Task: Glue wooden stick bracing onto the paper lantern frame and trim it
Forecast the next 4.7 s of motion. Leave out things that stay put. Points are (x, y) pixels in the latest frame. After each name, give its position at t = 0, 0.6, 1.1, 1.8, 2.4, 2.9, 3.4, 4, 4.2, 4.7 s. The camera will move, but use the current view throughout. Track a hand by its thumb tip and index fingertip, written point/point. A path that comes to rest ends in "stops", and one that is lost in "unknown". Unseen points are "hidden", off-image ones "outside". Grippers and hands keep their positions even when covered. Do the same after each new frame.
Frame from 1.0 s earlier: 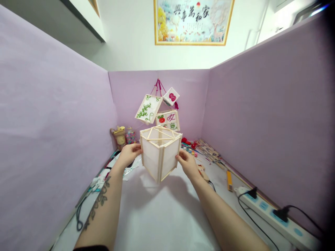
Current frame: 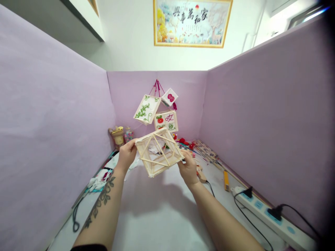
paper lantern with wooden stick frame: (159, 151) (162, 152) (161, 159) (160, 166) (163, 175) stops
left hand: (136, 145)/(141, 140) (137, 144)/(141, 140) (143, 154)/(146, 149) stops
right hand: (178, 157)/(175, 154) (181, 155)/(180, 152) (179, 155)/(178, 150) (178, 154)/(179, 143) (176, 141)/(176, 145) (173, 140)/(176, 142) (191, 148)/(194, 151) (178, 153)/(177, 156) (173, 157)/(175, 163) (172, 159)/(174, 163)

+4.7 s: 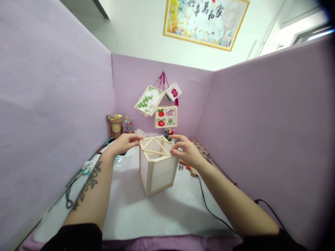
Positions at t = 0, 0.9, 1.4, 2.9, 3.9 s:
paper lantern with wooden stick frame: (159, 165) (159, 165) (159, 165) (161, 165) (167, 147)
left hand: (141, 143)/(143, 139) (141, 144)/(144, 139) (141, 143)/(144, 139) (142, 151)/(144, 151) (145, 141)/(147, 140)
right hand: (171, 150)/(172, 154) (183, 143)/(185, 148) (175, 151)/(175, 154) unknown

